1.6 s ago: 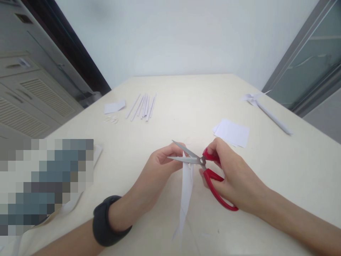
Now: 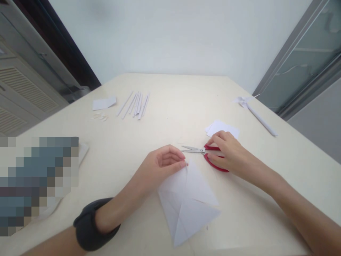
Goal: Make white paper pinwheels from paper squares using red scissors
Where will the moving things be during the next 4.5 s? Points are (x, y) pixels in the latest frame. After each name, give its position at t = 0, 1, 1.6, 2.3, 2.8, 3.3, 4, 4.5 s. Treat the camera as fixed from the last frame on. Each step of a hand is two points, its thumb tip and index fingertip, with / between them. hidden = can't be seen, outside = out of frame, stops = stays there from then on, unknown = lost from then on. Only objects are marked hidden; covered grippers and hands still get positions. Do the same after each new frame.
white paper square with diagonal slits: (187, 201) (192, 202) (190, 202) (194, 201) (191, 175) (190, 186) (192, 200) (192, 198)
left hand: (189, 161)/(184, 160) (190, 165)/(189, 162) (188, 165)/(188, 161) (191, 175)/(193, 165) (189, 165)/(186, 157) (191, 164)/(189, 163) (190, 165)/(188, 171) (187, 167)/(188, 170)
right hand: (209, 153)/(206, 149) (193, 168)/(192, 167) (192, 170)/(192, 168) (195, 165)/(192, 168) (200, 159)/(201, 154) (201, 160)/(199, 165) (193, 164)/(192, 167) (193, 162)/(192, 166)

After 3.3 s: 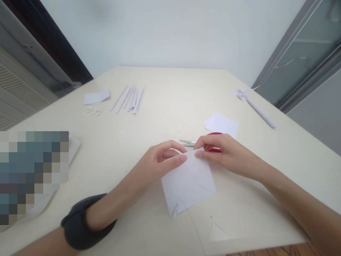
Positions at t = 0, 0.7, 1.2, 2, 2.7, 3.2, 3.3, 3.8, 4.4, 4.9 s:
white paper square with diagonal slits: (188, 180) (190, 194) (190, 192) (187, 195) (190, 193) (189, 207) (189, 210) (188, 211) (189, 212) (184, 207)
left hand: (188, 157)/(186, 157) (187, 159)/(186, 165) (185, 160)/(185, 164) (189, 161)/(189, 167) (188, 157)/(185, 163) (192, 167)/(190, 171) (192, 166)/(192, 170) (195, 170)/(195, 173) (194, 170)/(192, 175) (187, 164)/(190, 168)
right hand: (199, 153)/(197, 158) (191, 157)/(190, 161) (190, 155)/(190, 160) (190, 163)/(192, 164) (192, 157)/(192, 161) (195, 165)/(193, 168) (195, 166)/(194, 170) (198, 170)/(195, 176) (200, 170)/(195, 177) (195, 165)/(194, 168)

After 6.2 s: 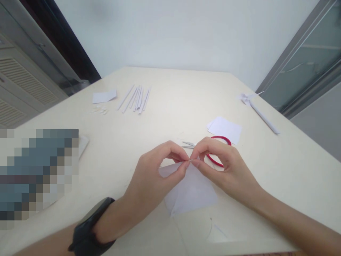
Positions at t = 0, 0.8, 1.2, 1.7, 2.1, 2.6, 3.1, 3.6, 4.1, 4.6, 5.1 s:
white paper square with diagonal slits: (188, 188) (186, 186) (193, 190) (188, 183) (192, 185) (198, 183) (205, 178) (206, 185) (204, 190) (204, 195) (201, 205)
left hand: (183, 162)/(186, 163) (180, 165)/(185, 166) (185, 167)/(191, 170) (188, 159)/(186, 157) (192, 167)/(185, 159) (191, 170)/(181, 163) (189, 172)/(174, 165) (191, 172)/(174, 166) (191, 170)/(176, 164) (192, 173)/(176, 167) (192, 172)/(172, 167)
right hand: (195, 163)/(193, 164) (197, 164)/(196, 165) (197, 164)/(198, 165) (199, 163)/(197, 164) (196, 168)/(195, 169) (194, 173)/(196, 172) (208, 154)/(216, 156) (205, 158)/(210, 157) (203, 168)/(199, 167) (205, 165)/(200, 167) (206, 161)/(202, 163)

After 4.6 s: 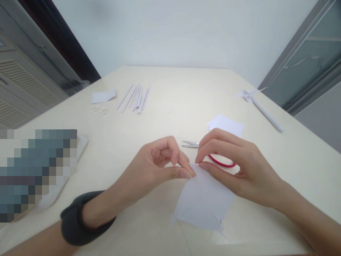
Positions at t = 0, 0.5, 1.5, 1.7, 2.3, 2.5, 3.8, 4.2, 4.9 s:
red-handled scissors: (211, 150) (211, 150) (211, 150) (211, 150) (211, 150) (211, 150) (219, 138) (218, 138) (209, 146)
white paper square with diagonal slits: (204, 196) (201, 206) (203, 149) (202, 152) (219, 211) (224, 214) (188, 165) (181, 169) (179, 176)
left hand: (192, 172)/(175, 166) (192, 171)/(170, 166) (183, 160)/(185, 156) (183, 162)/(188, 159) (197, 183)/(201, 186) (201, 192)/(202, 196) (177, 147)/(177, 152) (176, 145)/(176, 148) (176, 148)/(180, 151)
right hand: (205, 164)/(200, 166) (207, 159)/(203, 162) (198, 162)/(191, 156) (199, 161)/(192, 161) (198, 187)/(199, 190) (199, 196)/(198, 200) (212, 149)/(225, 135) (214, 145)/(228, 134) (209, 156)/(218, 145)

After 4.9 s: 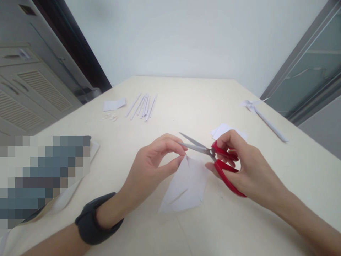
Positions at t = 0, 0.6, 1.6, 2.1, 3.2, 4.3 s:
red-handled scissors: (215, 156) (214, 159) (208, 167) (222, 152) (217, 155) (218, 157)
white paper square with diagonal slits: (186, 183) (191, 187) (189, 184) (192, 182) (192, 175) (187, 178)
left hand: (184, 156)/(187, 159) (186, 163)/(190, 164) (188, 164)/(189, 164) (190, 162)/(190, 166) (183, 153)/(180, 157) (184, 154)/(181, 161)
right hand: (215, 165)/(223, 154) (208, 168)/(217, 157) (209, 172)/(213, 159) (211, 160)/(227, 151) (225, 158)/(220, 155) (219, 148)/(215, 152)

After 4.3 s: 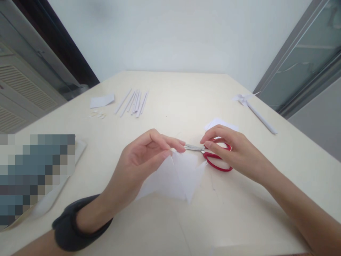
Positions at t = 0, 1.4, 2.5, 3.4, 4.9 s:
white paper square with diagonal slits: (176, 174) (182, 164) (175, 157) (185, 150) (186, 173)
left hand: (173, 149)/(169, 156) (169, 145)/(166, 149) (166, 141)/(171, 142) (173, 145)/(174, 138) (175, 146)/(177, 153)
right hand: (209, 142)/(206, 147) (207, 138)/(200, 149) (176, 200)/(160, 183) (204, 148)/(197, 144) (199, 158)/(193, 159)

